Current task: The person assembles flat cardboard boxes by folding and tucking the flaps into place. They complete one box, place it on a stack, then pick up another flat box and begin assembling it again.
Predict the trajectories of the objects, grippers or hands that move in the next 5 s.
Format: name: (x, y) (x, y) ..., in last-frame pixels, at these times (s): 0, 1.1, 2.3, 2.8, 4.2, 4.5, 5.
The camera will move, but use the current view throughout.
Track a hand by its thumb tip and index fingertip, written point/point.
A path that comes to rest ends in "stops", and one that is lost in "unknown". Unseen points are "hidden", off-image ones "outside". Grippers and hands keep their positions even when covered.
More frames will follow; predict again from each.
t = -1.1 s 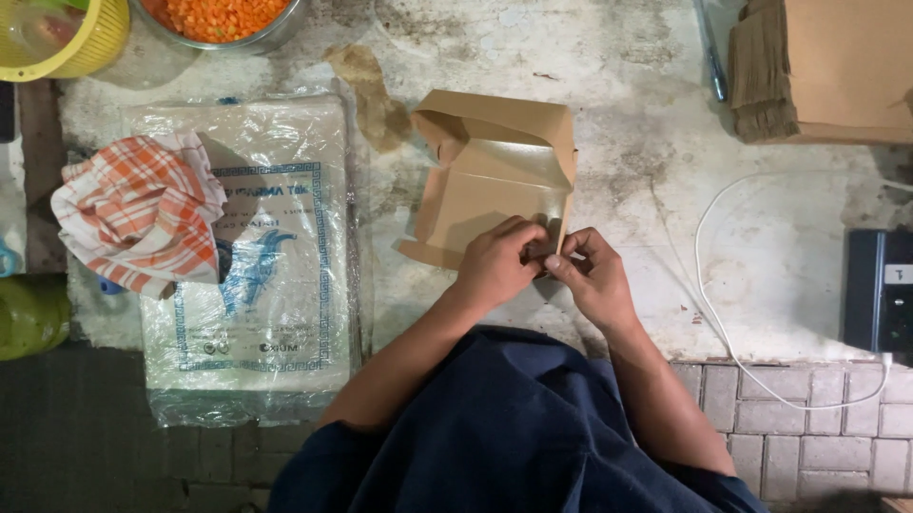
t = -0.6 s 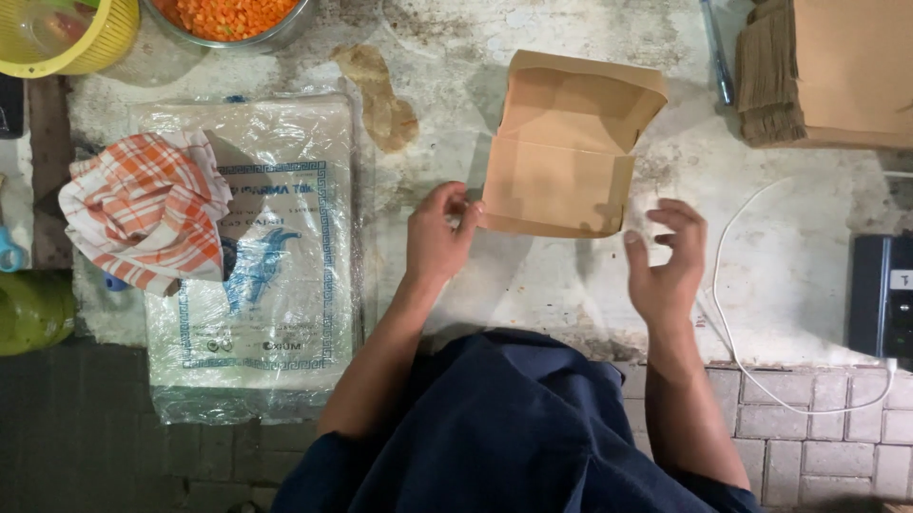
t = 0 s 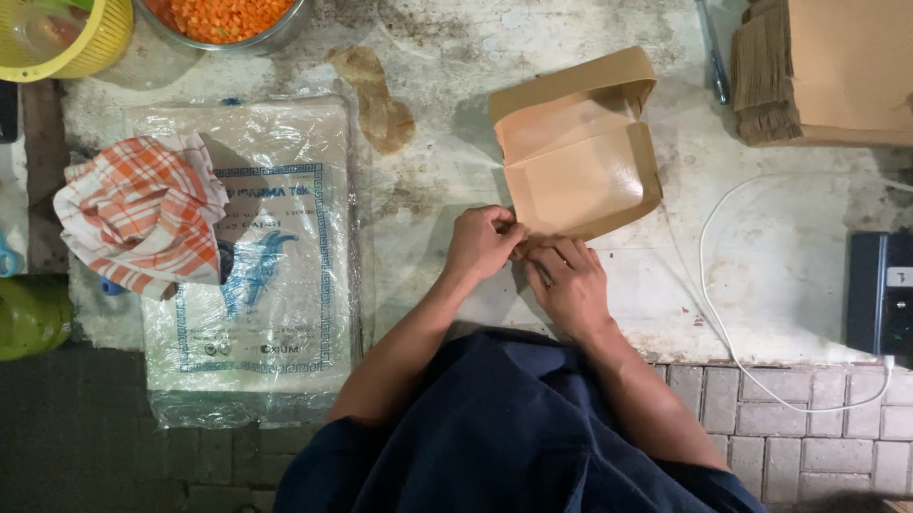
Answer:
brown cardboard food box: (576, 150) (611, 150) (585, 145) (554, 172) (570, 184) (562, 188) (556, 196)
left hand: (522, 227)/(519, 231) (534, 236)/(531, 244) (558, 236)/(542, 249) (489, 228)/(475, 237) (500, 188)/(480, 141) (499, 195)/(483, 151) (489, 195)/(486, 155)
right hand: (527, 257)/(528, 255) (555, 239)/(556, 234) (566, 242)/(546, 224) (599, 264)/(643, 216) (646, 184)/(662, 156) (636, 185)/(643, 162) (625, 194)/(626, 176)

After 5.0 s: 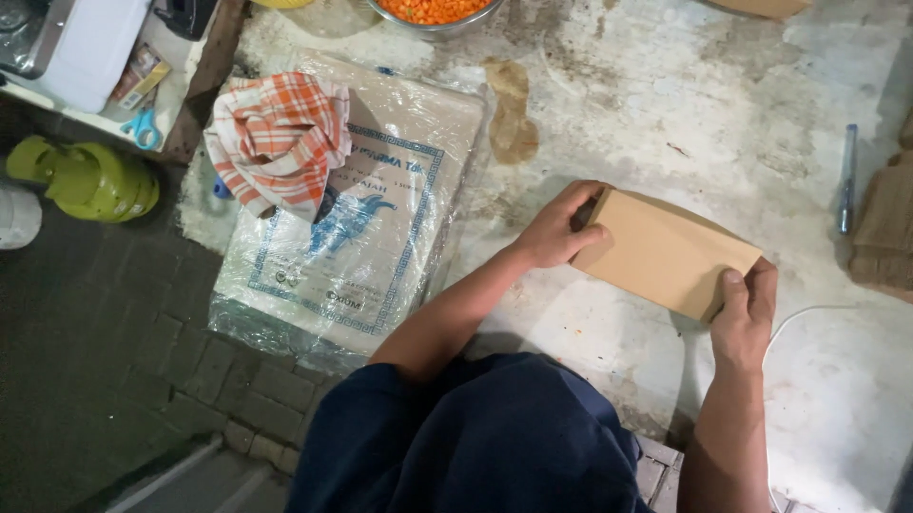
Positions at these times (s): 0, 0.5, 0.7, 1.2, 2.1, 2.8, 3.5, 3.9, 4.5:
brown cardboard food box: (665, 254) (659, 261) (655, 263) (650, 271) (638, 282) (637, 284) (650, 285) (643, 287) (641, 293)
left hand: (604, 228)/(612, 192) (600, 230)/(611, 197) (602, 229)/(610, 199) (627, 250)/(609, 207) (638, 271)/(600, 224) (637, 256)/(593, 218) (639, 261)/(611, 221) (630, 261)/(597, 229) (626, 263)/(605, 235)
right hand: (735, 277)/(738, 261) (731, 281)/(740, 279) (725, 280)/(751, 259) (703, 273)/(730, 255) (692, 279)/(729, 254) (688, 283)/(717, 259) (706, 280)/(735, 257) (695, 285)/(727, 261) (689, 294)/(716, 259)

